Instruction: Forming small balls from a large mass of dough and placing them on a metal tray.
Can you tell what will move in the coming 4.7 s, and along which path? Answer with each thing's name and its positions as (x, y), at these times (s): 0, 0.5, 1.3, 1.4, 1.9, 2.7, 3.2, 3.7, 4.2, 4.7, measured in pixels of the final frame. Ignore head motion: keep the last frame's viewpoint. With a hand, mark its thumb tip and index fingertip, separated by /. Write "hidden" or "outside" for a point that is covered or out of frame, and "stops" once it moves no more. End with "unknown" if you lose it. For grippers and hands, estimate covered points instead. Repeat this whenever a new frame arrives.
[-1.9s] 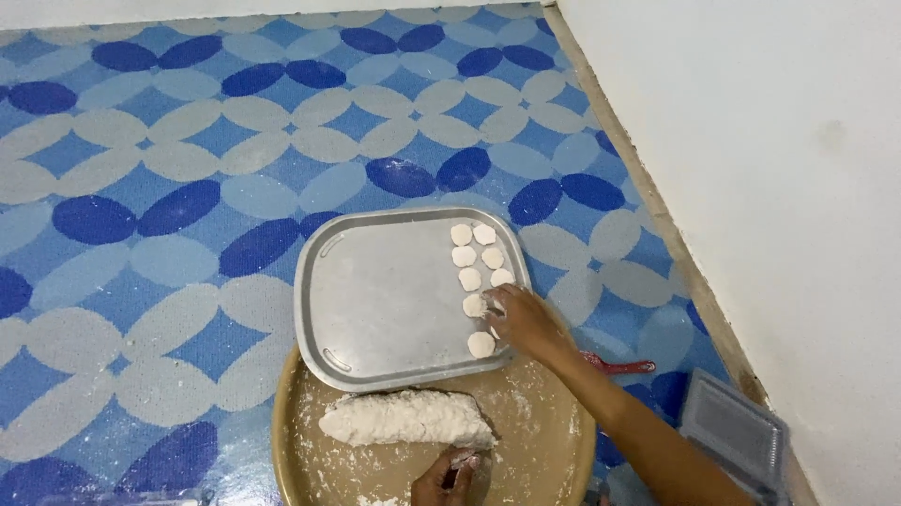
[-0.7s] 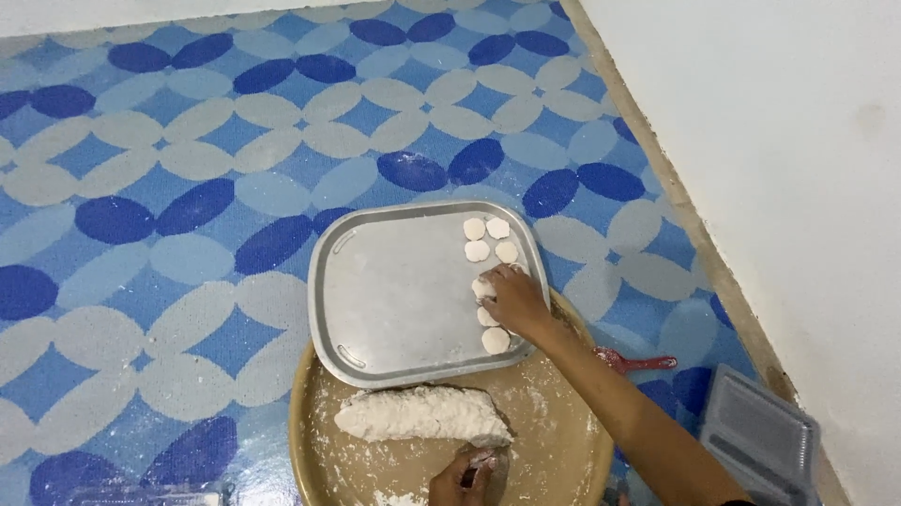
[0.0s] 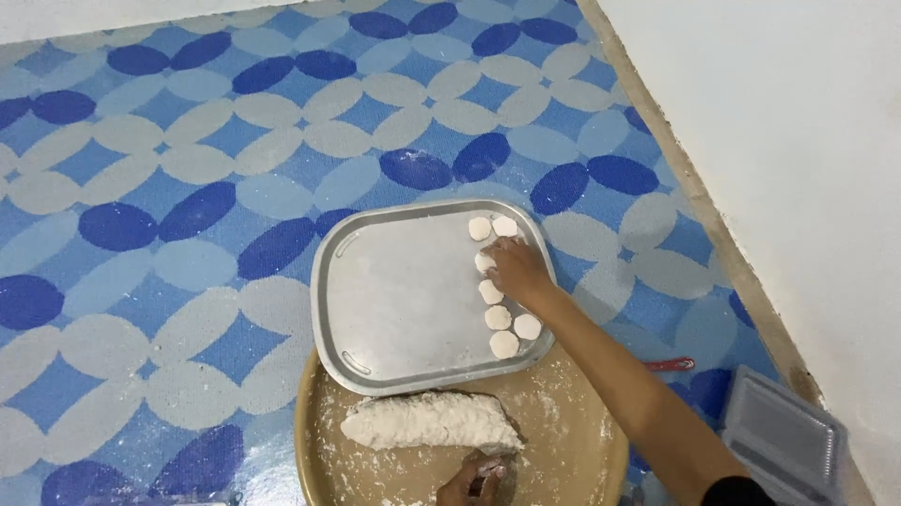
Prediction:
small lump of dough: hidden hidden hidden hidden hidden (543, 442) (559, 463) (519, 449) (521, 450) (572, 450)
left hand: (495, 479)/(494, 463) (494, 479)/(494, 462) (487, 467)/(487, 447) (483, 470)/(488, 450) (477, 494)/(478, 481) (526, 461)/(527, 426) (514, 451)/(510, 429) (495, 459)/(503, 428) (495, 458)/(499, 430) (490, 489)/(515, 428)
right hand: (491, 270)/(487, 251) (492, 233)/(471, 221) (554, 379)/(548, 377) (543, 415)/(543, 409) (523, 465)/(525, 425) (543, 456)/(536, 434) (564, 487)/(558, 455) (520, 466)/(512, 433) (513, 467)/(515, 459) (568, 471)/(561, 441)

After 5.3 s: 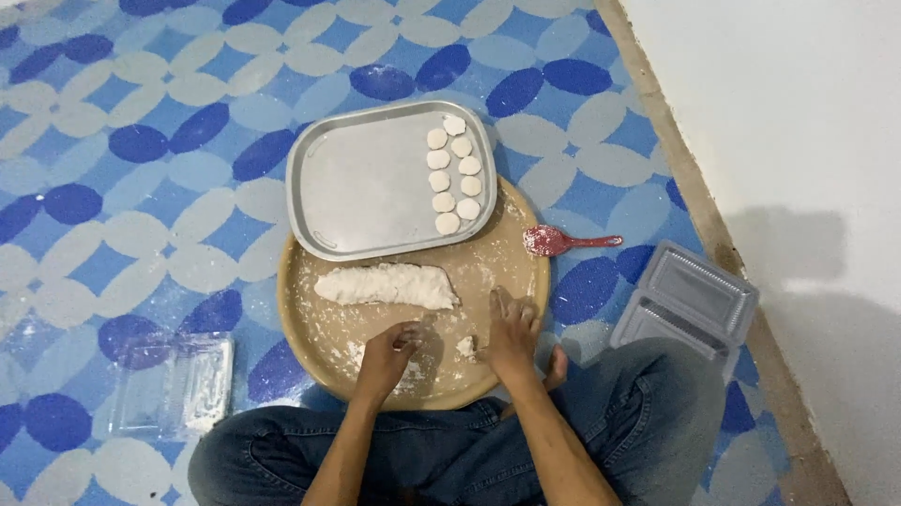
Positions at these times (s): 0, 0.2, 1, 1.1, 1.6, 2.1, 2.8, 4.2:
small lump of dough: (466, 346) (466, 346) (445, 320) (454, 321) (478, 315) (454, 297) (461, 292) (508, 308)
left hand: (417, 347)/(418, 327) (437, 356)/(436, 328) (409, 296)/(441, 307) (405, 301)/(460, 307) (437, 316)/(431, 312) (436, 308)/(440, 287) (448, 300)/(448, 283) (450, 327)/(460, 309)
right hand: (491, 346)/(491, 291) (484, 352)/(498, 288) (461, 303)/(473, 300) (472, 287)/(469, 291) (484, 296)/(487, 296) (450, 302)/(457, 286) (460, 298)/(467, 291) (509, 320)/(507, 302)

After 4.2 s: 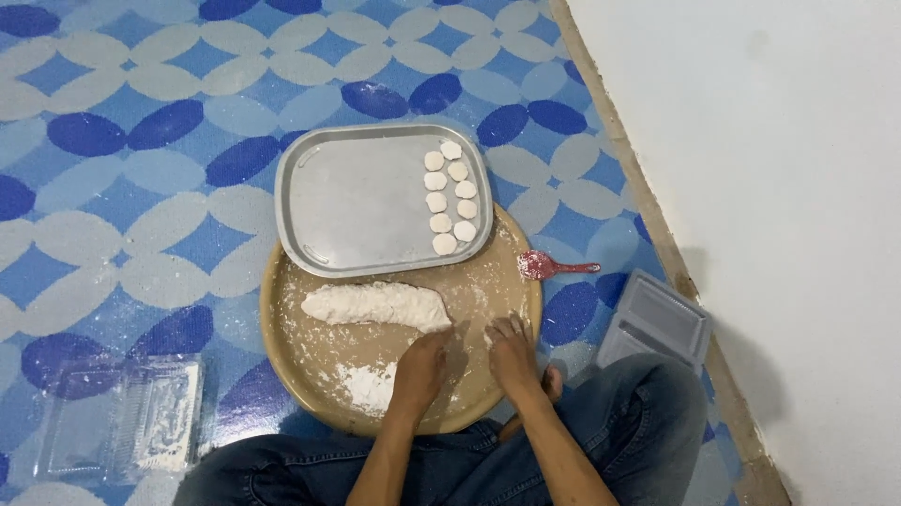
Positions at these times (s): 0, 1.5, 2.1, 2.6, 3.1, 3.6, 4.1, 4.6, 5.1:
small lump of dough: (490, 337) hidden hidden hidden hidden hidden hidden (442, 381) (426, 374)
left hand: (444, 356)/(453, 337) (419, 347)/(460, 329) (376, 339)/(423, 323) (395, 336)/(450, 323) (415, 348)/(458, 333) (392, 346)/(440, 328) (379, 342)/(426, 317) (391, 331)/(436, 310) (345, 328)/(383, 301)
right hand: (490, 348)/(486, 331) (430, 336)/(451, 290) (418, 383)/(417, 334) (427, 332)/(438, 289) (424, 355)/(434, 286) (408, 386)/(401, 335) (415, 380)/(412, 325) (460, 331)/(441, 298) (445, 384)/(439, 360)

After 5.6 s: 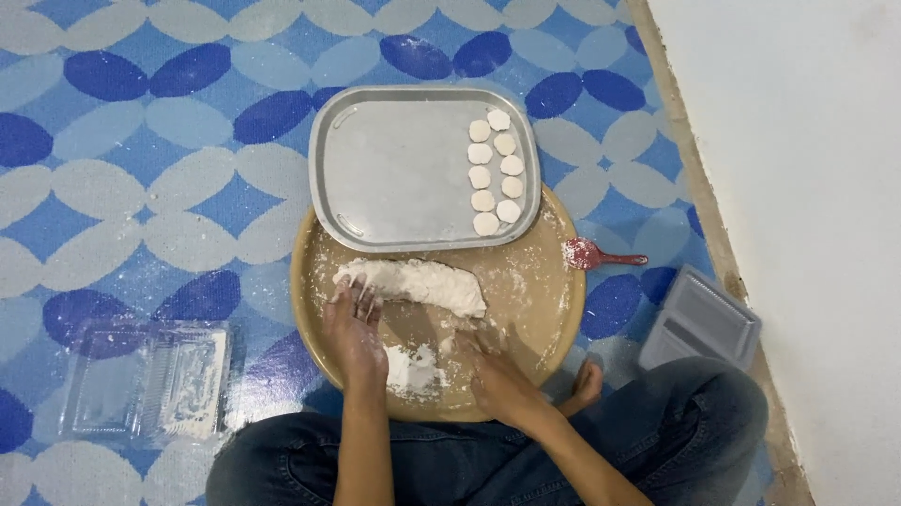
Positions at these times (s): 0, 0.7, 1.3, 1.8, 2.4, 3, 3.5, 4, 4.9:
small lump of dough: (448, 346) (440, 342) (433, 338) (450, 381) (457, 352) (446, 359) (438, 364) (448, 363) (468, 360)
left hand: (344, 290)/(347, 276) (406, 303)/(411, 295) (421, 305)/(442, 294) (355, 317)/(411, 287) (402, 292)/(396, 272) (441, 341)/(427, 313) (424, 371)/(436, 345) (414, 336)/(409, 316) (409, 315)/(478, 304)
right hand: (481, 380)/(456, 336) (469, 373)/(454, 321) (476, 378)/(481, 339) (447, 392)/(440, 336) (452, 371)/(449, 346) (443, 366)/(456, 299) (466, 356)/(481, 303) (450, 368)/(441, 349) (501, 320)/(503, 284)

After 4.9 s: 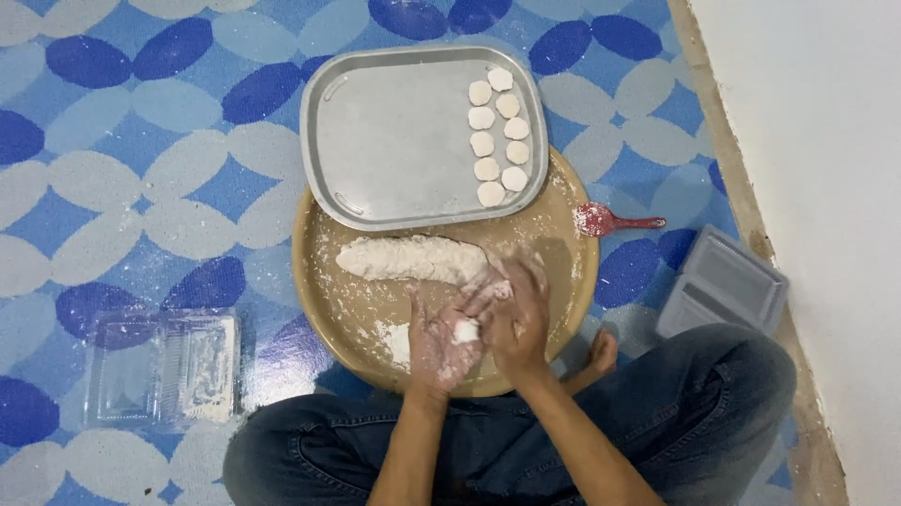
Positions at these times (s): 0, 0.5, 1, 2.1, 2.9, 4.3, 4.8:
small lump of dough: (466, 332) hidden hidden hidden hidden hidden (463, 365)
left hand: (404, 289)/(474, 275) (442, 300)/(475, 280) (396, 292)/(446, 271) (407, 283)/(471, 263) (403, 290)/(459, 275) (376, 299)/(417, 257) (431, 367)/(466, 321)
right hand: (494, 291)/(495, 254) (426, 285)/(460, 223) (434, 347)/(432, 291) (497, 285)/(479, 256) (423, 305)/(441, 247) (419, 336)/(426, 269) (463, 287)/(472, 233)

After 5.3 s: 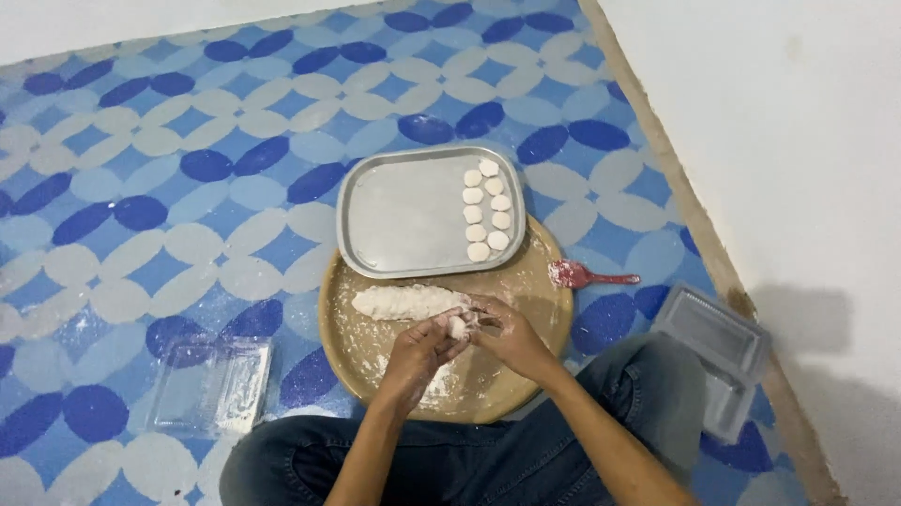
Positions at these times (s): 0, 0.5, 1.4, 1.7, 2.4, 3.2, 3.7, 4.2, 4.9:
small lump of dough: (458, 327) (454, 317) (445, 308) (436, 317) (440, 319) (444, 320) hidden hidden hidden
left hand: (440, 322)/(453, 315) (442, 312)/(450, 304) (445, 316)/(443, 300) (426, 319)/(419, 300) (430, 324)/(429, 320) (433, 322)/(434, 312) (474, 349)/(445, 318) (493, 368)/(472, 330) (462, 337)/(433, 315)
right hand: (462, 343)/(462, 301) (461, 324)/(459, 300) (462, 303)/(456, 306) (462, 321)/(454, 313) (473, 321)/(471, 317) (477, 320)/(475, 323) (480, 320)/(483, 326) (484, 316)/(488, 318) (486, 315)/(487, 309)

